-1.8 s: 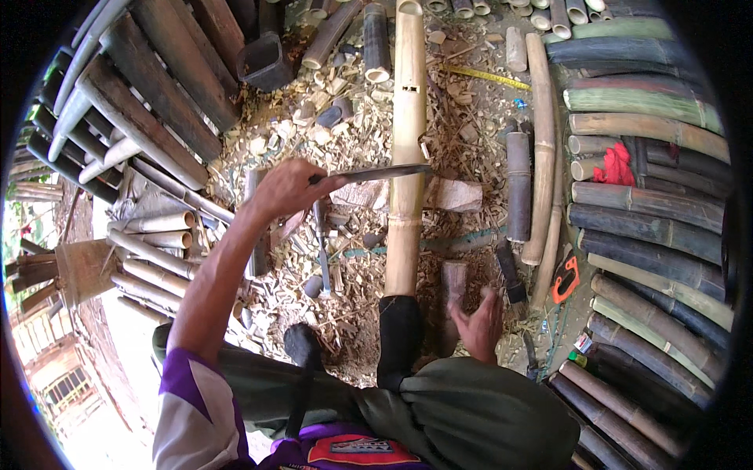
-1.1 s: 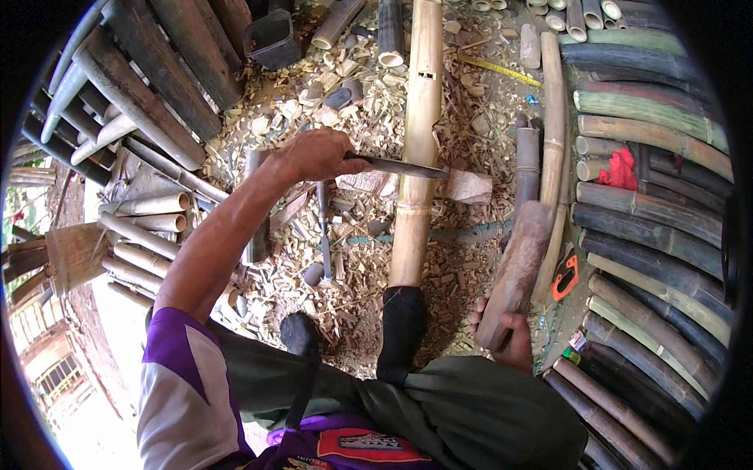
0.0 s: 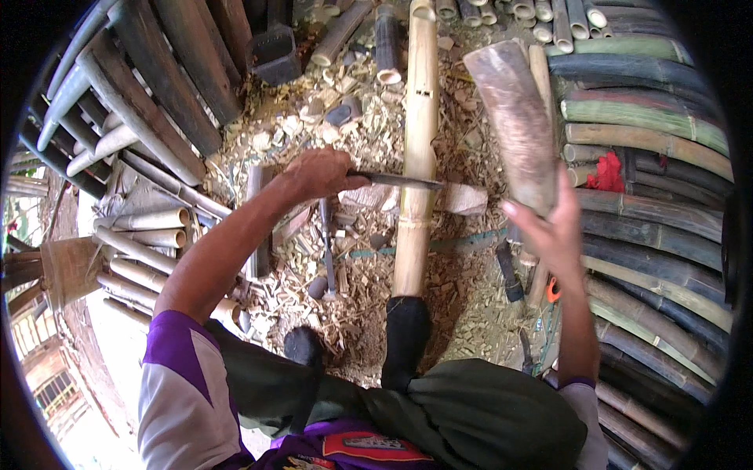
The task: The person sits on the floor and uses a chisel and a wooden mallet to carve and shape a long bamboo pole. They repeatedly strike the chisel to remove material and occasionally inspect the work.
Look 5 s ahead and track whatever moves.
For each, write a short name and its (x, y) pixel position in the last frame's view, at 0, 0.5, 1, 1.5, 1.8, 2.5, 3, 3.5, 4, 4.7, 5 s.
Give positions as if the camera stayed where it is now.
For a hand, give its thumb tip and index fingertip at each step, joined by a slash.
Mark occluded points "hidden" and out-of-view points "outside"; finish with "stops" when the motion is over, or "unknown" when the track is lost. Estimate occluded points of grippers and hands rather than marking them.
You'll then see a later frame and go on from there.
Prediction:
long knife with black handle: (380, 179) (383, 177) (388, 178) (390, 179) (380, 178) (378, 224) (376, 225) (374, 224) (369, 220) (373, 214) (358, 211)
wooden mallet: (518, 129) (539, 28) (538, 78) (439, 156) (526, 160) (523, 210) (471, 199) (412, 321) (425, 242) (408, 285) (410, 287)
left hand: (368, 185)/(344, 181) (369, 183)/(340, 177) (373, 185)/(341, 180) (373, 188)/(345, 186) (356, 189)/(340, 184) (344, 235)/(341, 218) (340, 225)/(338, 219) (336, 221)/(335, 218) (336, 217)/(337, 213) (345, 220)/(342, 213) (364, 219)/(354, 220)
right hand: (502, 208)/(521, 160) (499, 122)/(518, 83) (486, 154)/(504, 128) (461, 200)/(480, 172) (529, 212)/(512, 183) (512, 249)/(517, 237) (481, 262)/(492, 213) (472, 258)/(464, 255) (481, 239)/(472, 220) (466, 266)/(451, 242) (459, 316)/(466, 278)

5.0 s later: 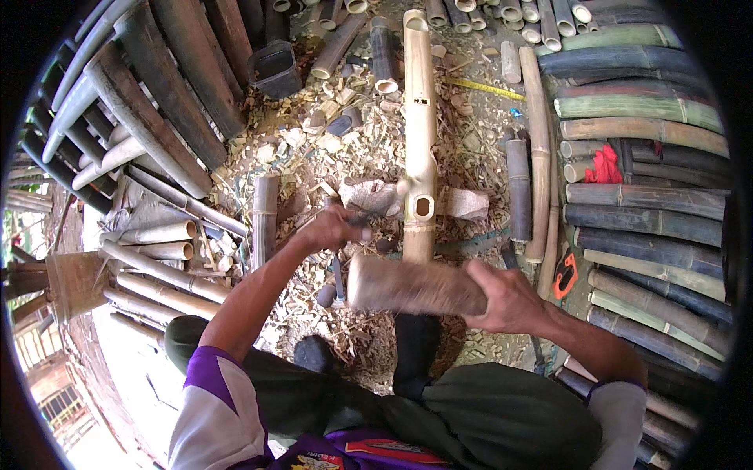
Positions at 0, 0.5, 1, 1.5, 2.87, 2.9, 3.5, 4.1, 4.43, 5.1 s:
long knife with black handle: (364, 219) (374, 191) (378, 192) (373, 206) (371, 222) (369, 223) (388, 227) (388, 223) (385, 221) (389, 203)
wooden mallet: (418, 288) (491, 173) (436, 133) (444, 144) (420, 236) (413, 240) (414, 292) (449, 249) (444, 228) (510, 163)
left hand: (369, 225)/(360, 227) (363, 199)/(334, 198) (361, 198)/(327, 199) (359, 215)/(336, 212) (339, 223)/(337, 218) (338, 224)/(336, 219) (354, 230)/(351, 227) (351, 225)/(351, 220) (351, 228)/(351, 218) (381, 216)/(354, 212)
right hand: (468, 313)/(473, 275) (497, 235)/(500, 200) (469, 195)/(472, 151) (466, 209)/(463, 174) (467, 215)/(456, 203) (464, 221)/(452, 209) (467, 289)/(458, 267) (487, 229)/(477, 212) (487, 222)/(474, 207) (512, 220)/(524, 187)

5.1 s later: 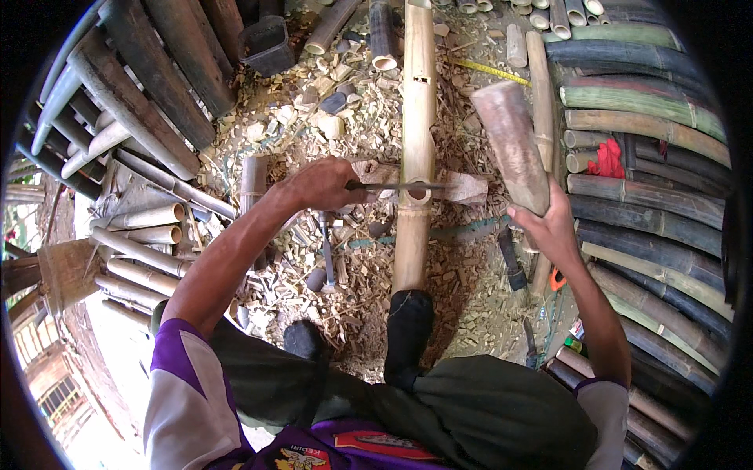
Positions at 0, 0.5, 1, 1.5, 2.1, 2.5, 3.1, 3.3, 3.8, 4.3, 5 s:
long knife with black handle: (381, 186) (390, 179) (314, 161) (305, 175) stops
wooden mallet: (514, 150) (498, 211) (468, 287) (449, 296) stops
curved carving knife with wrapped handle: (512, 261) (512, 261) (512, 261) (512, 261) (510, 256) (485, 236) (465, 224) (455, 218) (425, 201) (406, 197) (375, 191)
left hand: (372, 200)/(345, 195) (378, 186)/(353, 195) (313, 190)/(297, 177) (431, 232)/(410, 225) (424, 236)/(401, 232) (506, 300)/(527, 271) (479, 233)/(515, 199) (474, 196)/(489, 140) (486, 220)/(483, 154) (443, 256)/(456, 199) (334, 236)/(340, 219)
right hand: (511, 209)/(526, 175) (495, 252)/(506, 224) (456, 317)/(479, 300) (456, 329)/(464, 319) (507, 275)/(520, 258) (474, 282)/(474, 270) (465, 227)/(462, 202) (466, 191)/(456, 170) (470, 216)/(461, 195) (426, 232)/(419, 222) (407, 209)/(385, 209)

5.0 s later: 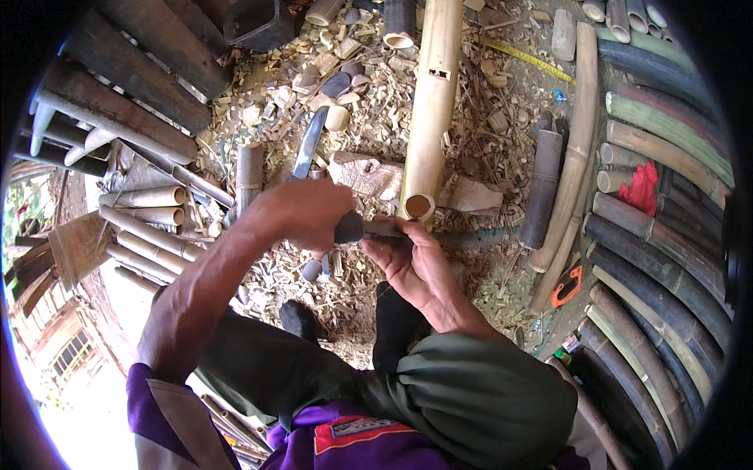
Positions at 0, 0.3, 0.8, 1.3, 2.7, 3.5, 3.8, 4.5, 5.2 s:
curved carving knife with wrapped handle: (359, 228) (382, 274) (367, 279) (404, 246) (384, 330) (430, 388) (525, 332) (440, 400) (440, 400)
thin tan bamboo pole: (575, 223) (575, 223) (575, 223) (575, 223) (575, 223) (575, 223) (575, 223) (579, 208) (550, 163)
left hand: (323, 249)/(332, 227) (373, 298)/(370, 270) (386, 298)/(367, 280) (346, 221)/(349, 218) (414, 306)/(398, 286) (390, 344)/(379, 321) (460, 299)/(460, 276) (451, 268)/(450, 257) (552, 214)/(543, 162)
right hand: (406, 220)/(382, 219) (412, 232)/(397, 239) (390, 231)/(385, 240) (411, 212)/(399, 208) (415, 230)/(411, 245) (433, 266)/(433, 252) (490, 238)/(507, 229) (539, 268)/(559, 266) (450, 273)/(458, 243)

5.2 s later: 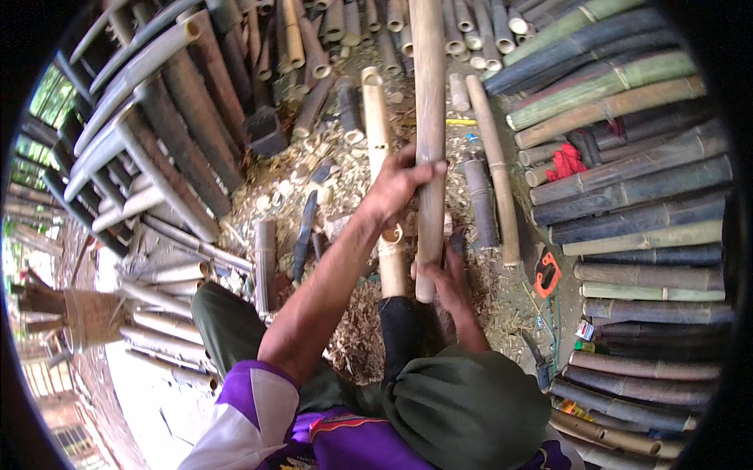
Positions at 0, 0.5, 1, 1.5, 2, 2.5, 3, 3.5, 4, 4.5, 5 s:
curved carving knife with wrapped handle: (456, 244) (456, 244) (456, 244) (456, 244) (456, 244) (456, 244) (456, 244) (456, 244) (456, 244) (461, 260) (421, 267)
thin tan bamboo pole: (431, 147) (428, 117) (453, 156) (451, 185) (458, 193) (426, 152) (486, 89) (474, 127) (476, 127) (306, 130) (307, 251)
left hand: (444, 168)/(437, 157) (420, 173)/(432, 142) (417, 206)/(443, 183) (419, 225)/(437, 180) (452, 218)/(452, 175) (418, 169)/(439, 138) (511, 117)/(501, 76) (498, 159)/(485, 124) (502, 166)/(491, 126) (344, 93)/(327, 96) (398, 240)/(380, 198)
right hand: (422, 265)/(422, 247) (393, 242)/(390, 219) (394, 239)/(394, 221) (396, 237)/(400, 214) (407, 235)/(411, 209) (538, 248)/(480, 248) (411, 222)/(420, 192) (399, 233)/(402, 211) (434, 233)/(441, 218) (457, 268)/(472, 249) (427, 269)/(424, 264)

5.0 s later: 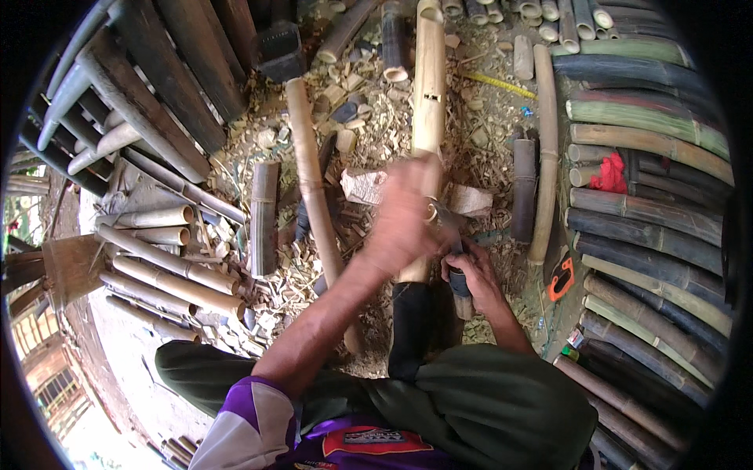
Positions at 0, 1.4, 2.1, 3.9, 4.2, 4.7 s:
curved carving knife with wrapped handle: (454, 258) (431, 206) (408, 274) (479, 252) (487, 290) (487, 290)
thin tan bamboo pole: (315, 206) (315, 206) (315, 206) (309, 209) (321, 196) (384, 136)
left hand: (434, 219)/(425, 167) (495, 219)/(478, 153) (446, 264)/(483, 212) (324, 233)/(299, 227) (331, 222)/(314, 209) (399, 139)/(392, 126)
right hand: (455, 254)/(450, 245) (478, 217)/(468, 199) (420, 255)/(418, 237) (468, 251)/(482, 248) (410, 274)/(418, 270) (373, 292)/(377, 254)

